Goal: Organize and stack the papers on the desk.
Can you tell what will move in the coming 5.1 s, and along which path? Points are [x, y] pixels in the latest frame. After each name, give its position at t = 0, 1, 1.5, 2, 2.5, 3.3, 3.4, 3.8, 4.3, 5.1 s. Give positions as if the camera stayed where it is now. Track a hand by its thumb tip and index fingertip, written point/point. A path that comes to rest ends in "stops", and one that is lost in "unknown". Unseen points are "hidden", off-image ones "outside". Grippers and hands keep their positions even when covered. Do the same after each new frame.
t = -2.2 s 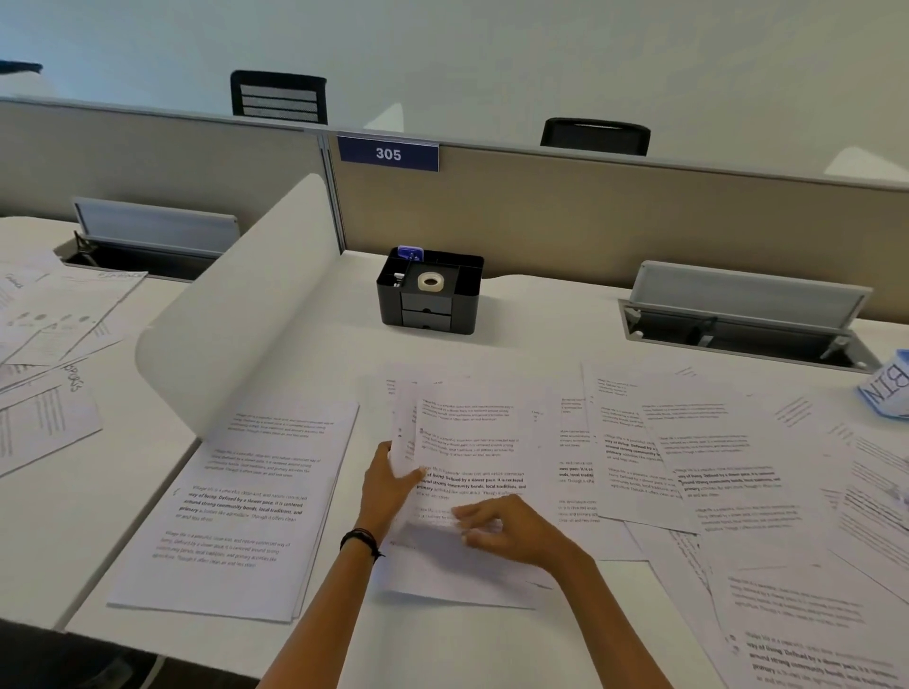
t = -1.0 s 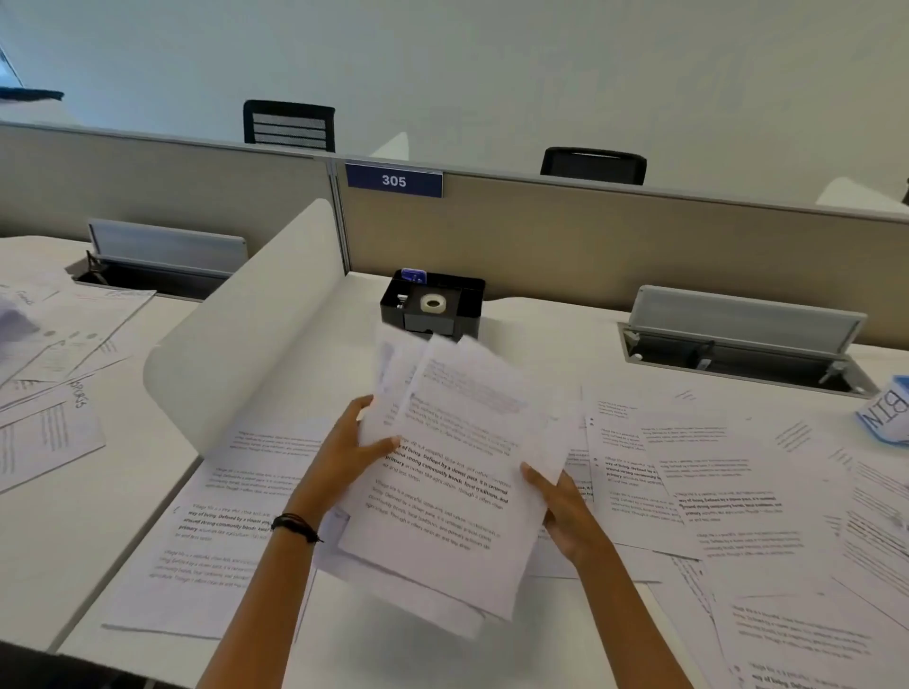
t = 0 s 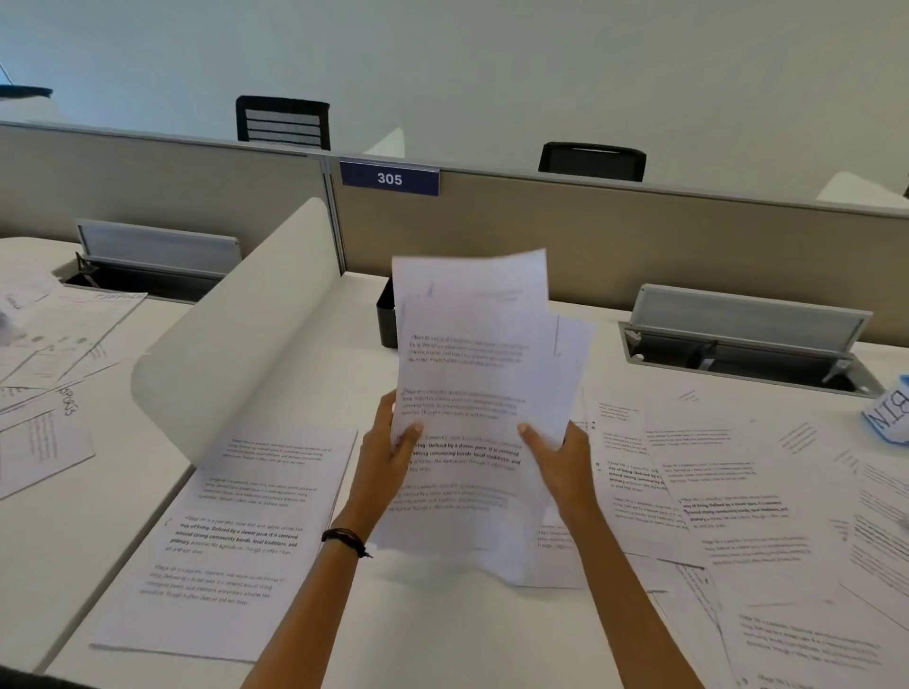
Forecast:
bunch of printed sheets: [472, 419] [505, 436] [492, 431] [416, 475] [341, 524] [313, 522] [312, 521] [304, 513] [288, 514] [288, 514]
bunch of printed sheets: [614, 483] [614, 483] [614, 483] [614, 483] [614, 483] [614, 483] [614, 483] [614, 483] [614, 483] [681, 492]
left hand: [423, 421]/[410, 395] [443, 408]/[431, 385] [415, 435]/[418, 419] [210, 532]/[170, 515] [205, 529]/[165, 511] [238, 494]/[232, 489] [236, 486]/[238, 482] [242, 486]/[229, 468] [396, 456]/[388, 434] [542, 504]/[529, 490]
right hand: [522, 423]/[532, 406] [571, 406]/[580, 389] [534, 450]/[549, 432] [469, 466]/[467, 448] [386, 504]/[381, 487] [381, 517]/[405, 470] [374, 517]/[400, 472] [360, 500]/[373, 468] [540, 499]/[529, 481] [647, 532]/[645, 521]

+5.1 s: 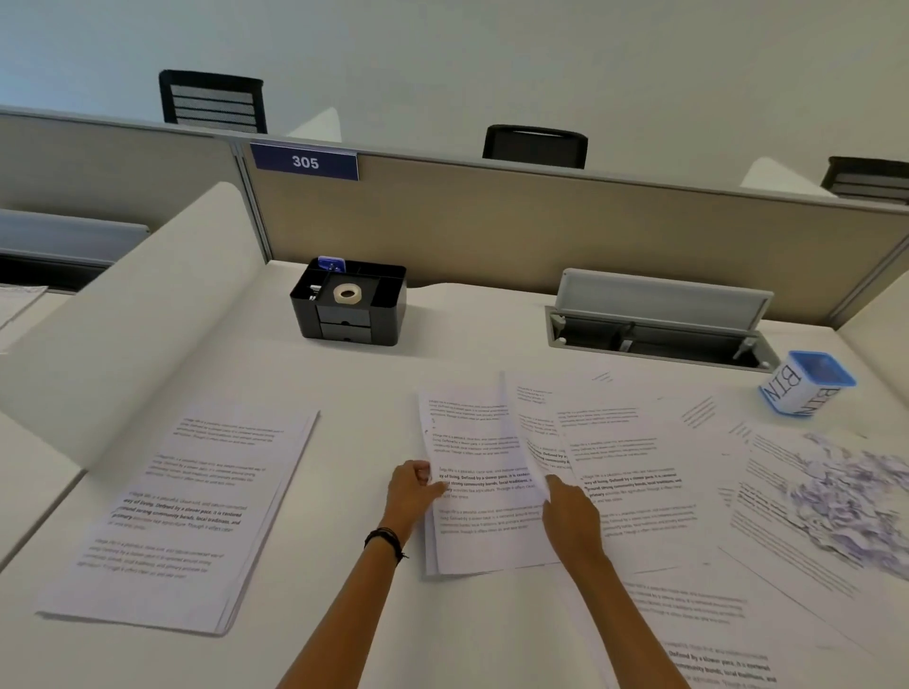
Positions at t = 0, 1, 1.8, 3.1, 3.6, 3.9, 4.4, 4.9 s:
bunch of printed sheets: [497, 476] [478, 471] [486, 381] [353, 454] [210, 494] [208, 502] stops
left hand: [446, 489]/[435, 476] [436, 469]/[429, 443] [415, 417]/[409, 395] [277, 432]/[286, 426] [132, 476]/[143, 481] [134, 480]/[149, 479] [216, 459]/[197, 430] [445, 477]/[451, 459]
right hand: [546, 510]/[546, 500] [540, 507]/[546, 474] [530, 435]/[532, 414] [426, 481]/[427, 448] [418, 506]/[405, 486] [418, 506]/[405, 485] [539, 487]/[542, 454] [539, 509]/[575, 472]

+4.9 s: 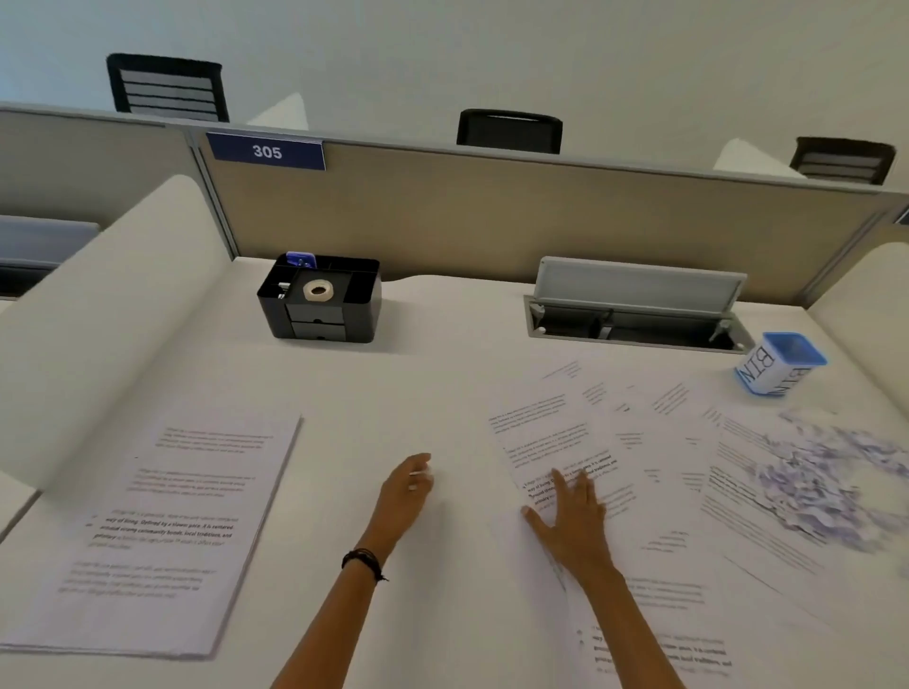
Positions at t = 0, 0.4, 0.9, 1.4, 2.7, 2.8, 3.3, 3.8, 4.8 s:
bunch of printed sheets: [604, 519] [604, 519] [531, 501] [533, 504] [539, 566] [541, 565] [513, 543] [516, 529] [522, 542]
left hand: [427, 477]/[432, 458] [499, 507]/[455, 464] [511, 469]/[468, 451] [478, 460]/[478, 450] [506, 540]/[488, 517] [505, 538]/[488, 513] [480, 512]/[476, 486] [491, 505]/[485, 479] [504, 508]/[497, 490]
right hand: [523, 504]/[558, 464] [552, 480]/[550, 458] [596, 506]/[627, 478] [609, 500]/[620, 478] [582, 546]/[624, 529] [587, 546]/[624, 529] [624, 526]/[621, 518] [607, 479]/[605, 467] [580, 523]/[591, 501]

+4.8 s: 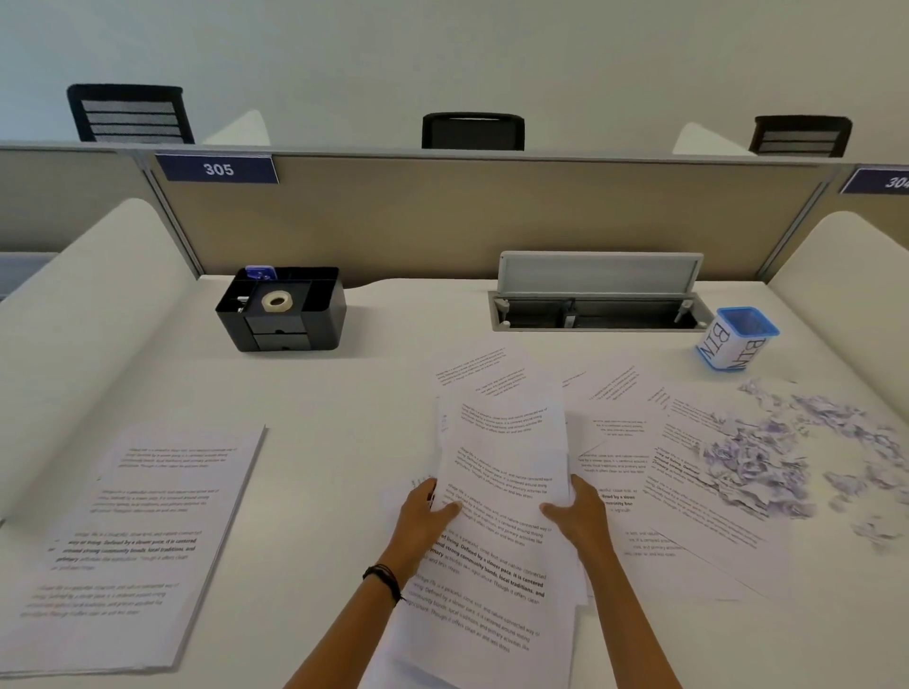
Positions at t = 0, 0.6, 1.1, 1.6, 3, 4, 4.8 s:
bunch of printed sheets: [490, 533] [474, 534] [455, 476] [430, 325] [433, 409] [140, 528] [131, 541]
left hand: [462, 499]/[457, 483] [438, 490]/[422, 463] [415, 430]/[406, 416] [377, 376]/[368, 361] [348, 394]/[363, 395] [77, 451]/[73, 446] [248, 465]/[252, 453]
right hand: [540, 508]/[552, 486] [533, 493]/[534, 497] [522, 464]/[526, 443] [524, 375]/[522, 362] [497, 405]/[501, 394] [406, 509]/[396, 489] [424, 502]/[411, 476]

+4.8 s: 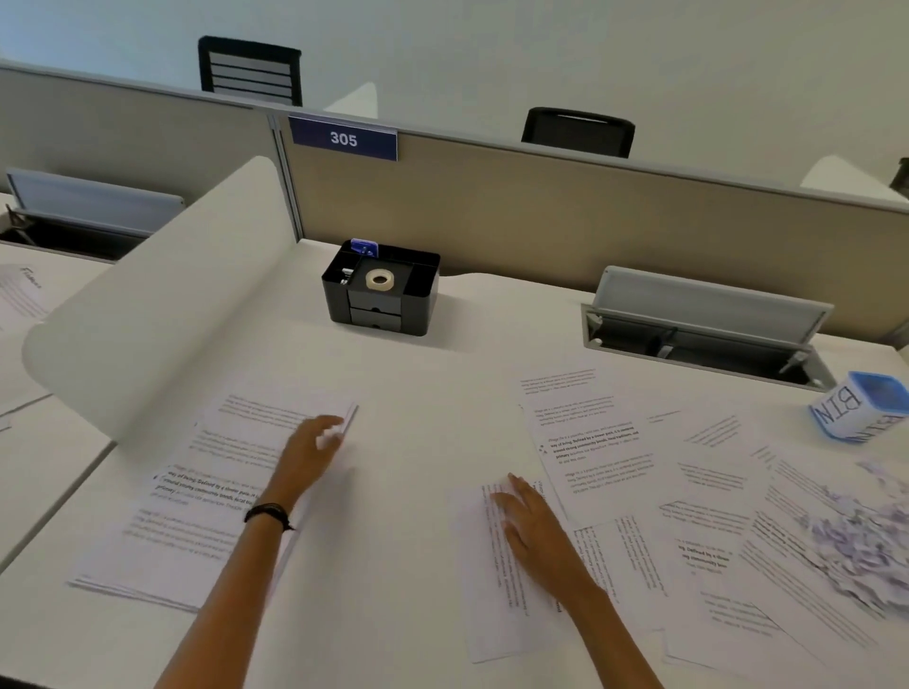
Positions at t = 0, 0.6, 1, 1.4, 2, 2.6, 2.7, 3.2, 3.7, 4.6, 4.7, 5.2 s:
bunch of printed sheets: [575, 519] [598, 533] [601, 542] [590, 508] [590, 501] [564, 485] [564, 486] [573, 502] [563, 511] [541, 505] [539, 491] [572, 446]
left hand: [339, 439]/[342, 427] [513, 528]/[502, 483] [518, 548]/[508, 510] [468, 493]/[476, 482] [488, 463]/[496, 465] [481, 479]/[477, 458] [481, 480]/[475, 459] [482, 494]/[478, 475] [474, 474]/[482, 477] [475, 489]/[475, 468] [473, 478]/[471, 460] [474, 462]/[473, 447]
right hand: [506, 515]/[494, 485] [563, 506]/[600, 470] [599, 546]/[609, 530] [670, 482]/[666, 474] [546, 560]/[535, 538] [659, 588]/[679, 565] [669, 591]/[677, 573] [613, 488]/[613, 471] [489, 495]/[506, 500] [587, 506]/[604, 488] [586, 504]/[613, 484] [610, 465]/[618, 448]

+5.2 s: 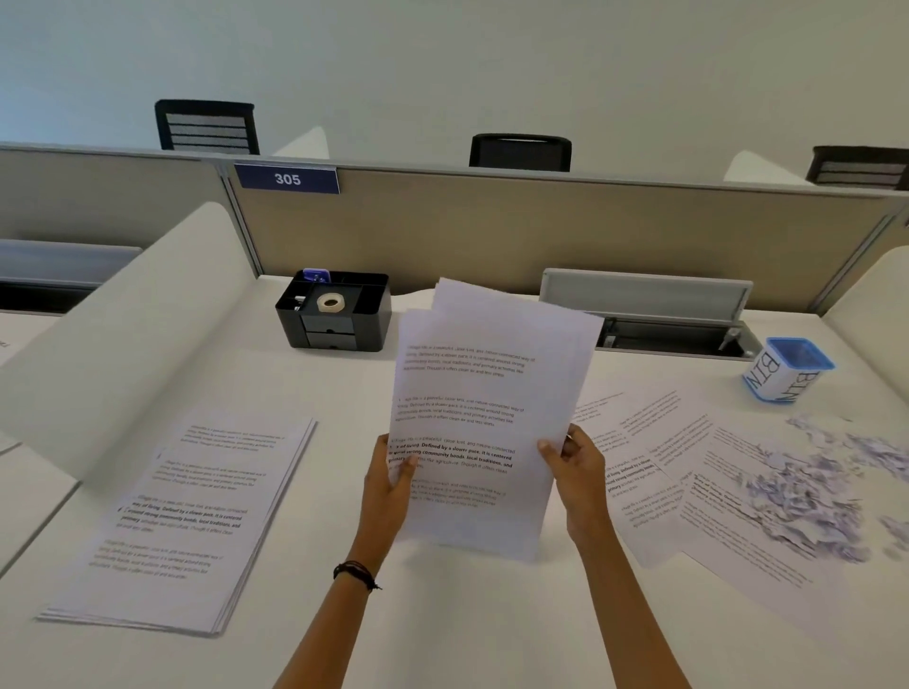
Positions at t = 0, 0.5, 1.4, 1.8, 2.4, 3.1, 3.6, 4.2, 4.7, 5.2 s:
bunch of printed sheets: [483, 419] [484, 430] [464, 425] [402, 441] [223, 484] [222, 497] stops
fanned printed sheets: [685, 480] [685, 480] [685, 480] [685, 480] [685, 480] [685, 480] [685, 480] [607, 481] [590, 474] [608, 481]
pile of torn paper scraps: [805, 504] [805, 504] [805, 504] [805, 504] [805, 504] [805, 504] [805, 504] [805, 504] [757, 501] [797, 500]
left hand: [413, 452]/[412, 438] [429, 436]/[411, 409] [384, 434]/[391, 427] [312, 425]/[322, 432] [132, 464]/[147, 471] [155, 459]/[139, 445] [355, 458]/[358, 433] [544, 493]/[533, 465] [609, 512]/[611, 491] [611, 511]/[613, 485]
right hand: [539, 440]/[544, 423] [538, 429]/[551, 409] [515, 438]/[520, 422] [456, 447]/[452, 427] [410, 513]/[400, 487] [447, 498]/[431, 474] [636, 520]/[652, 497] [602, 520]/[599, 534] [635, 525]/[628, 500] [704, 489]/[696, 473]

